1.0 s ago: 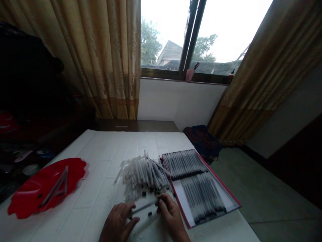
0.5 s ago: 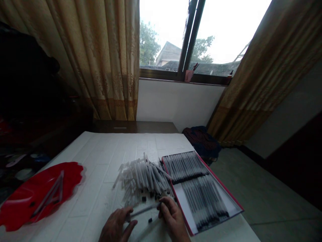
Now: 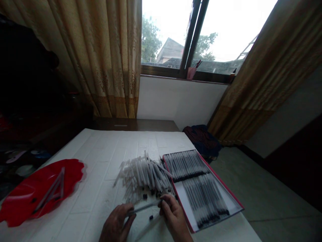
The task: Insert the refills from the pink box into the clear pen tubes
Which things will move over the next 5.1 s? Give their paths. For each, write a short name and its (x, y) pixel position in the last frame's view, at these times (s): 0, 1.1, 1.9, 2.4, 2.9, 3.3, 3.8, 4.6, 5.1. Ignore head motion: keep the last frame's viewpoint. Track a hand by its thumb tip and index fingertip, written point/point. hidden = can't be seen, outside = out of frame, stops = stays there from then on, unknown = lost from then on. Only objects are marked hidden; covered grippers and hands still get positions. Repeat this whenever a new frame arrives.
clear pen tube: (145, 207) (145, 207) (142, 204) (142, 205) (137, 196) (137, 196) (140, 211) (148, 206) hidden
thin pen refill: hidden hidden hidden (154, 202) (168, 176) (161, 176) hidden hidden hidden
left hand: (134, 218)/(133, 208) (132, 219)/(134, 210) (131, 216)/(132, 209) (132, 215)/(132, 209) (127, 207)/(126, 203) (127, 208)/(127, 202) (134, 223)/(135, 213) (124, 191)/(125, 185) (138, 226)/(142, 218)
right hand: (162, 200)/(159, 199) (162, 201)/(159, 201) (159, 199)/(157, 196) (166, 198)/(164, 197) (179, 184)/(180, 184) (167, 184)/(167, 183) (149, 201)/(145, 205) (151, 197)/(154, 203) (162, 200)/(161, 196)

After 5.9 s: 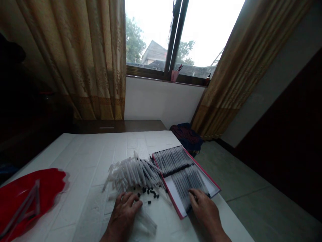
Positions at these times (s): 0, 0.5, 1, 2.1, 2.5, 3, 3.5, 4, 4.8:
clear pen tube: hidden hidden (181, 188) (134, 215) (134, 215) (134, 216) (134, 215) (135, 213) (134, 212)
left hand: (133, 205)/(143, 203) (128, 212)/(140, 201) (141, 226)/(146, 222) (119, 229)/(122, 219) (120, 228)/(122, 219) (122, 228)/(123, 217) (119, 225)/(121, 220) (119, 226)/(121, 218) (119, 224)/(120, 214)
right hand: (192, 194)/(187, 192) (184, 199)/(183, 200) (188, 196)/(187, 200) (150, 203)/(147, 206) (150, 205)/(148, 209) (153, 205)/(149, 203) (152, 206)/(149, 203) (153, 205)/(150, 202) (153, 205)/(150, 201)

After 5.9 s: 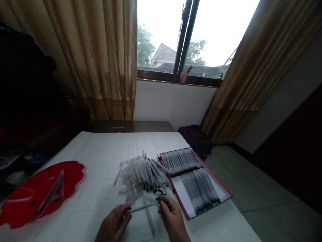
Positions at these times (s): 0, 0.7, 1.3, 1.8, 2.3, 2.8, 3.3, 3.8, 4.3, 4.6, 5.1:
clear pen tube: (143, 208) (139, 204) (136, 202) (130, 195) (135, 204) (139, 202) hidden hidden hidden hidden hidden
thin pen refill: hidden hidden (153, 194) (160, 169) hidden hidden hidden hidden hidden hidden hidden
left hand: (130, 217)/(131, 208) (127, 214)/(129, 208) (125, 211)/(126, 205) (121, 207)/(120, 203) (126, 215)/(127, 207) (125, 210)/(122, 227) (119, 193)/(122, 188) (139, 188)/(139, 176) (124, 196)/(127, 188) (121, 202)/(123, 190) (111, 205)/(115, 192)
right hand: (161, 200)/(158, 198) (164, 198)/(159, 196) (164, 186)/(163, 189) (165, 176)/(165, 174) (138, 197)/(137, 200) (148, 194)/(146, 197) (146, 202)/(150, 212) (147, 200)/(150, 201) (141, 199)/(146, 198) (138, 191)/(144, 193) (178, 195)/(178, 205)

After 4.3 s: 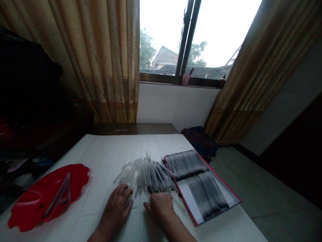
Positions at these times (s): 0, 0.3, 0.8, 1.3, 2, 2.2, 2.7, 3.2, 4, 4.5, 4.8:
clear pen tube: hidden hidden hidden (194, 191) (181, 190) (146, 214) stops
left hand: (129, 199)/(132, 190) (127, 205)/(128, 193) (117, 208)/(120, 195) (123, 214)/(130, 203) (122, 211)/(126, 199) (128, 216)/(131, 202) (128, 216)/(131, 211) (130, 218)/(132, 214) (129, 218)/(128, 225) stops
right hand: (146, 202)/(151, 202) (144, 194)/(149, 196) (185, 199)/(185, 209) (200, 203)/(200, 206) (187, 203)/(183, 204) (159, 220)/(154, 220) (158, 206)/(157, 216) (158, 208)/(157, 211) (159, 213)/(157, 211) (160, 206)/(158, 217) (160, 205)/(158, 215)

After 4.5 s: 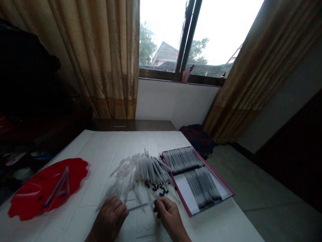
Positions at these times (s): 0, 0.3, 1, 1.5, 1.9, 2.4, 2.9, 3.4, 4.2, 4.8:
right hand: (156, 198)/(155, 208) (157, 197)/(155, 207) (154, 202)/(154, 199) (155, 199)/(154, 204) (157, 199)/(156, 195) (156, 202)/(155, 203) (156, 197)/(154, 205) (156, 203)/(155, 203) (164, 194)/(161, 188) (155, 197)/(154, 201)

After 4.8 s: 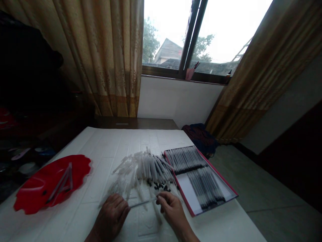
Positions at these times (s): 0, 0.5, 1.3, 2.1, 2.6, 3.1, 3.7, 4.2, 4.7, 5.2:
clear pen tube: (140, 204) (132, 197) (140, 198) (140, 205) (163, 183) hidden hidden hidden hidden hidden
clear pen with black tip: hidden hidden hidden hidden hidden hidden hidden (193, 182) (193, 183) (146, 205)
thin pen refill: (148, 201) (171, 168) hidden hidden hidden hidden hidden hidden hidden hidden
left hand: (128, 206)/(127, 212) (125, 202)/(125, 202) (126, 206)/(127, 201) (127, 208)/(127, 215) (113, 201)/(116, 209) (117, 195)/(117, 188) (110, 197)/(113, 188) (107, 197)/(112, 193) unknown
right hand: (158, 196)/(156, 200) (182, 169)/(182, 172) (159, 191)/(157, 190) (154, 194)/(150, 199) (176, 185)/(171, 186) (154, 197)/(151, 195) (182, 193)/(177, 191) (200, 193)/(198, 196) (200, 192)/(198, 196) (161, 209)/(158, 213)

